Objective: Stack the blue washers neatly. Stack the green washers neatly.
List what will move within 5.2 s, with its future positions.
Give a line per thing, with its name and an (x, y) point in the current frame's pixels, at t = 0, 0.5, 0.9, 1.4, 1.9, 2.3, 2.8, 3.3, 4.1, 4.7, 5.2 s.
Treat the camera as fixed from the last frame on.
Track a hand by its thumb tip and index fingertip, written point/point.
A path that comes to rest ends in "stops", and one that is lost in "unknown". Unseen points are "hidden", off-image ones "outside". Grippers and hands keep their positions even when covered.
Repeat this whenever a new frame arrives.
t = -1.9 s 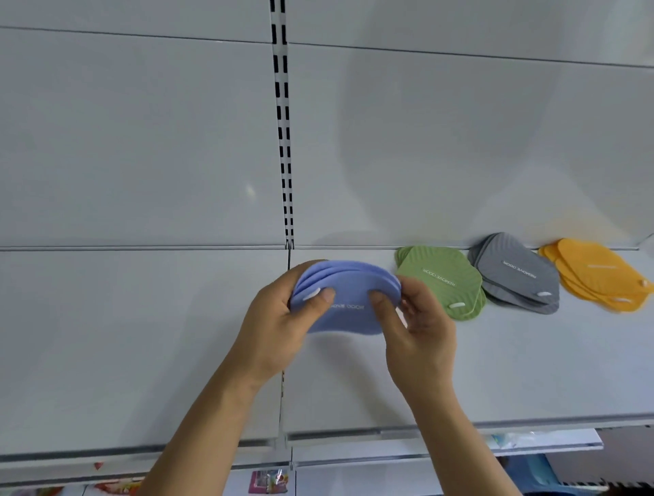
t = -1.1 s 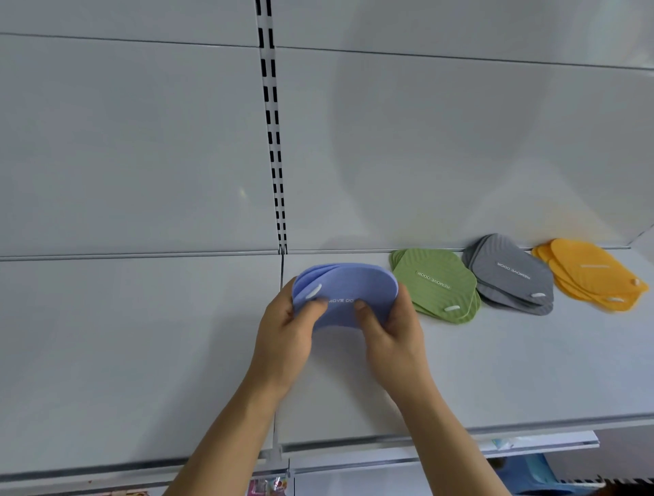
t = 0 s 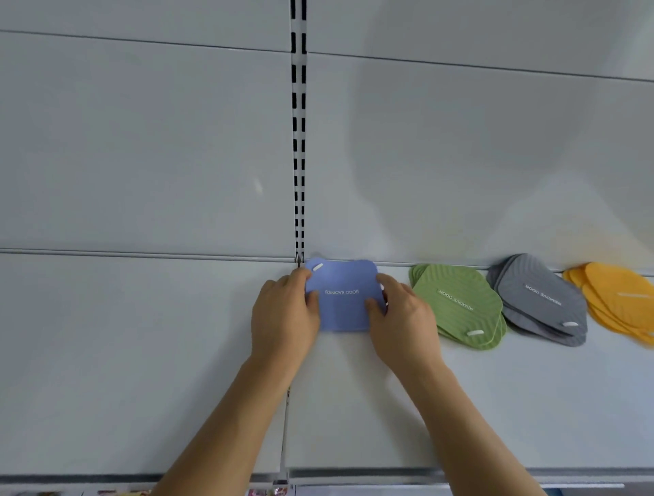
green washer: (459, 301) (459, 301) (459, 301) (459, 301) (459, 301) (459, 301) (462, 303) (451, 331) (411, 312) (449, 300) (425, 286)
green washer: hidden hidden hidden hidden hidden hidden hidden (476, 291) (487, 306) (460, 322) (429, 331)
left hand: (309, 292)/(307, 272) (309, 291)/(306, 275) (326, 310)/(308, 296) (321, 326)/(307, 307) (325, 328)/(310, 304) (404, 362)/(390, 344) (447, 355)/(432, 360) (418, 341)/(424, 334) (380, 318)/(382, 327) (455, 317)/(448, 302) (398, 300)/(406, 300)
right hand: (372, 303)/(378, 277) (373, 304)/(377, 281) (360, 314)/(374, 311) (357, 324)/(371, 312) (376, 326)/(383, 310) (466, 353)/(470, 334) (483, 329)/(474, 336) (496, 335)/(483, 325) (521, 287)/(534, 326) (466, 316)/(441, 314) (482, 341)/(474, 320)

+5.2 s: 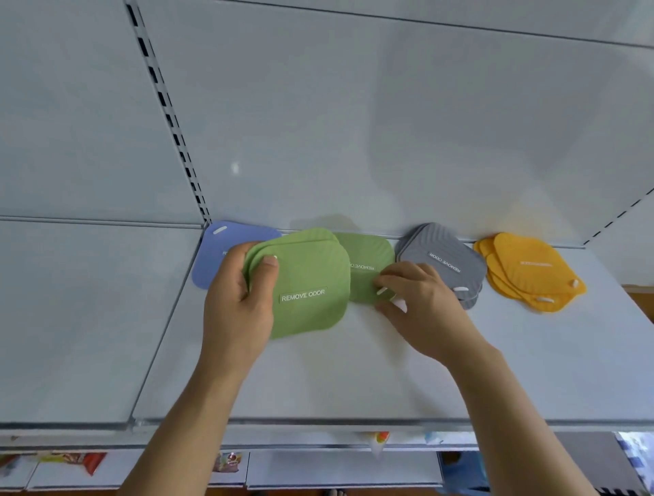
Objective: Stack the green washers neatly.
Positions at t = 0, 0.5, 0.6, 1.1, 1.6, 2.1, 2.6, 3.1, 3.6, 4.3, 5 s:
green washer: (300, 290) (284, 278) (291, 283) hidden hidden hidden hidden hidden hidden hidden hidden
green washer: (366, 267) (362, 270) (321, 294) (304, 295) (327, 284) (312, 287) (320, 293) (323, 293) (325, 293) (333, 297) (268, 298)
left hand: (268, 259)/(274, 259) (254, 252)/(267, 248) (271, 254)/(284, 249) (277, 269)/(277, 249) (267, 253)/(285, 258) (291, 271)/(283, 267) (298, 275)/(289, 272) (303, 295)/(292, 280) (299, 296)/(283, 290) (311, 299)/(322, 281) (249, 274)/(245, 251)
right hand: (381, 307)/(376, 286) (373, 245)/(363, 254) (322, 263)/(313, 270) (333, 279)/(346, 250) (370, 269)/(365, 276) (345, 279)/(355, 260) (339, 293)/(348, 284) (339, 302)/(352, 289) (347, 315)/(344, 297) (356, 317)/(351, 293) (341, 295)/(345, 274)

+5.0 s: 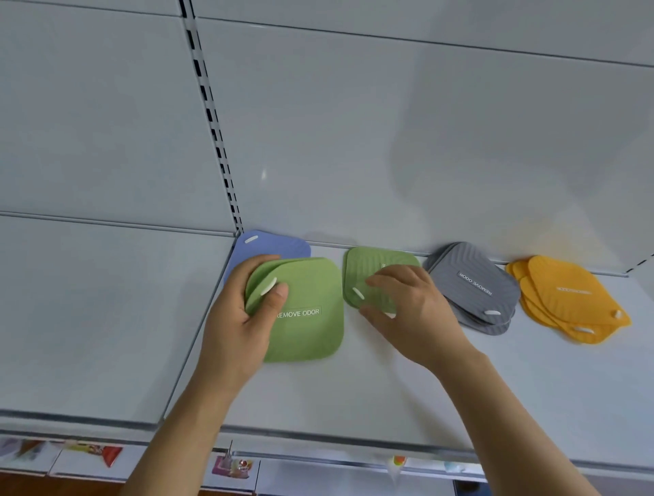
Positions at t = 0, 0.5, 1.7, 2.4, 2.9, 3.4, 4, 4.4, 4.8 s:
green washer: (378, 274) (380, 273) (320, 314) (309, 315) (312, 312) (311, 313) (307, 314) (310, 300) hidden
green washer: hidden hidden (383, 278) (383, 278) (383, 278) (378, 280) (380, 277) (409, 228) (356, 289)
left hand: (281, 286)/(279, 263) (273, 287)/(270, 267) (264, 280)/(285, 264) (281, 288)/(283, 268) (288, 281)/(293, 267) (287, 280)/(291, 265) (285, 280)/(287, 263) (284, 266)/(288, 251) (298, 265)/(303, 250)
right hand: (367, 311)/(371, 289) (370, 288)/(370, 301) (355, 291)/(347, 285) (341, 296)/(351, 295) (412, 313)/(405, 309) (373, 293)/(388, 266) (384, 259)/(385, 253) (436, 253)/(442, 234) (352, 324)/(370, 298)

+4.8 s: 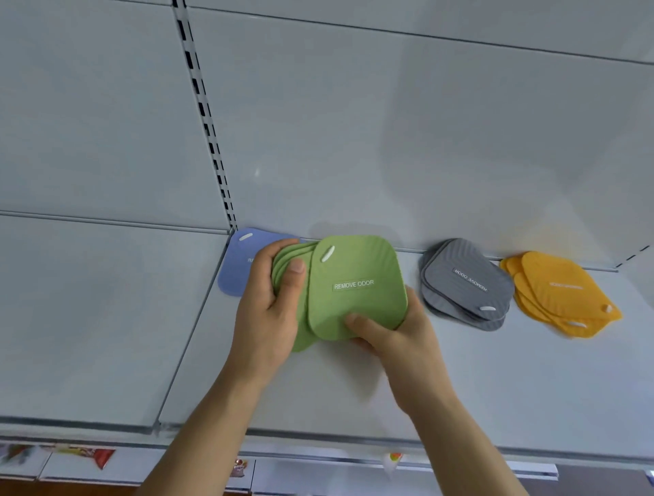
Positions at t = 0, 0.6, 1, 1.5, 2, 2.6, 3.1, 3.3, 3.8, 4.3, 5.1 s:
green washer: (357, 287) (335, 303) (319, 305) (346, 324) (360, 325) (359, 320) (361, 313) (360, 304) (361, 298) (353, 267) (353, 269)
left hand: (295, 264)/(299, 248) (269, 265)/(294, 254) (301, 269)/(293, 253) (333, 300)/(318, 275) (327, 321)/(331, 291) (324, 316)/(326, 297) (324, 315)/(330, 302) (325, 310)/(326, 299) (320, 300)/(328, 299) (319, 267)/(314, 248) (315, 276)/(315, 261)
right hand: (349, 322)/(367, 296) (361, 299)/(356, 286) (342, 300)/(340, 292) (371, 316)/(383, 307) (377, 335)/(380, 311) (376, 329)/(380, 313) (381, 331)/(386, 312) (381, 328)/(390, 317) (383, 323)/(389, 313) (377, 282)/(382, 259) (379, 288)/(386, 264)

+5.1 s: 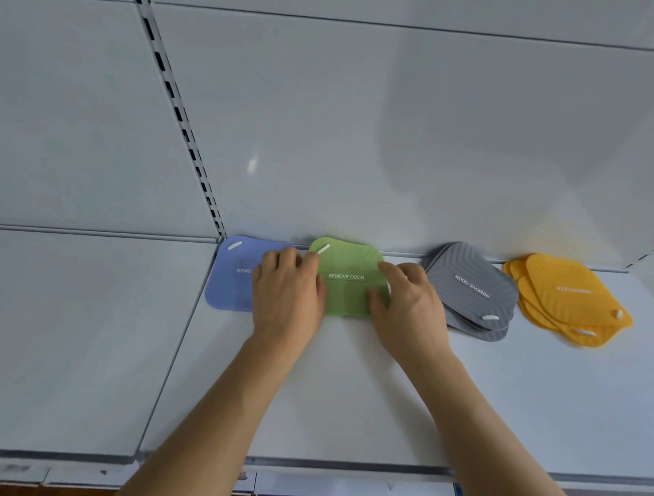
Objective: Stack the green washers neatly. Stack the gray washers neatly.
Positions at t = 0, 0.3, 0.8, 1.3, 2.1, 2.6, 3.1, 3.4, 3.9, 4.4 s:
gray washer: (471, 285) (471, 285) (471, 285) (471, 285) (471, 285) (485, 281) (436, 348) (415, 351) (427, 323) hidden
gray washer: hidden hidden hidden hidden hidden hidden (466, 283) (466, 283) (511, 290) (473, 341)
left hand: (308, 284)/(308, 268) (338, 312)/(325, 289) (332, 315)/(327, 292) (333, 317)/(327, 298) (435, 362)/(429, 340) (482, 331)/(475, 334) (408, 323)/(412, 327) (395, 323)/(393, 316) (414, 304)/(417, 290) (457, 311)/(469, 296)
right hand: (376, 296)/(382, 270) (357, 313)/(374, 300) (362, 318)/(377, 302) (363, 317)/(373, 291) (485, 334)/(483, 316) (520, 306)/(512, 311) (503, 320)/(496, 306) (475, 323)/(472, 311) (524, 309)/(519, 318) (487, 300)/(497, 259)

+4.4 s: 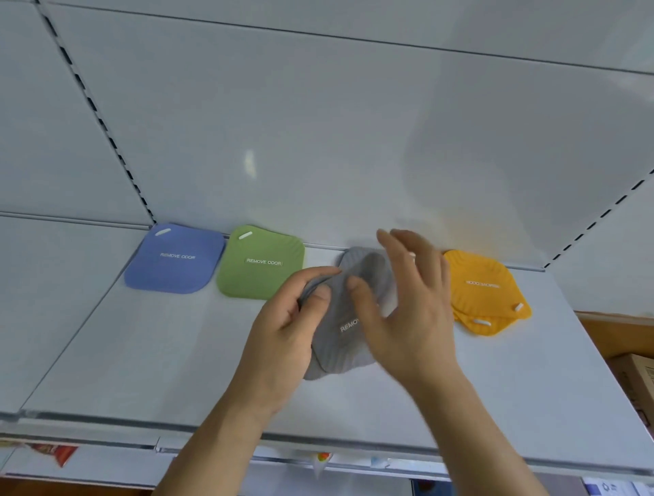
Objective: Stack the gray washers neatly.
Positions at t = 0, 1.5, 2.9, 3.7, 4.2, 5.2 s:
gray washer: (347, 319) (311, 308) hidden hidden hidden hidden
gray washer: (381, 274) (381, 274) (359, 311) (343, 322) (289, 306) hidden
gray washer: hidden hidden (375, 256) (375, 256) (375, 256) (329, 315)
left hand: (328, 289)/(340, 275) (287, 280)/(298, 273) (316, 275)/(336, 274) (336, 288)/(351, 281) (266, 267)/(276, 261) (312, 270)/(326, 271)
right hand: (360, 280)/(376, 243) (384, 297)/(403, 272) (386, 292)/(381, 289) (347, 290)/(350, 289) (348, 315)/(359, 293) (344, 301)/(350, 274)

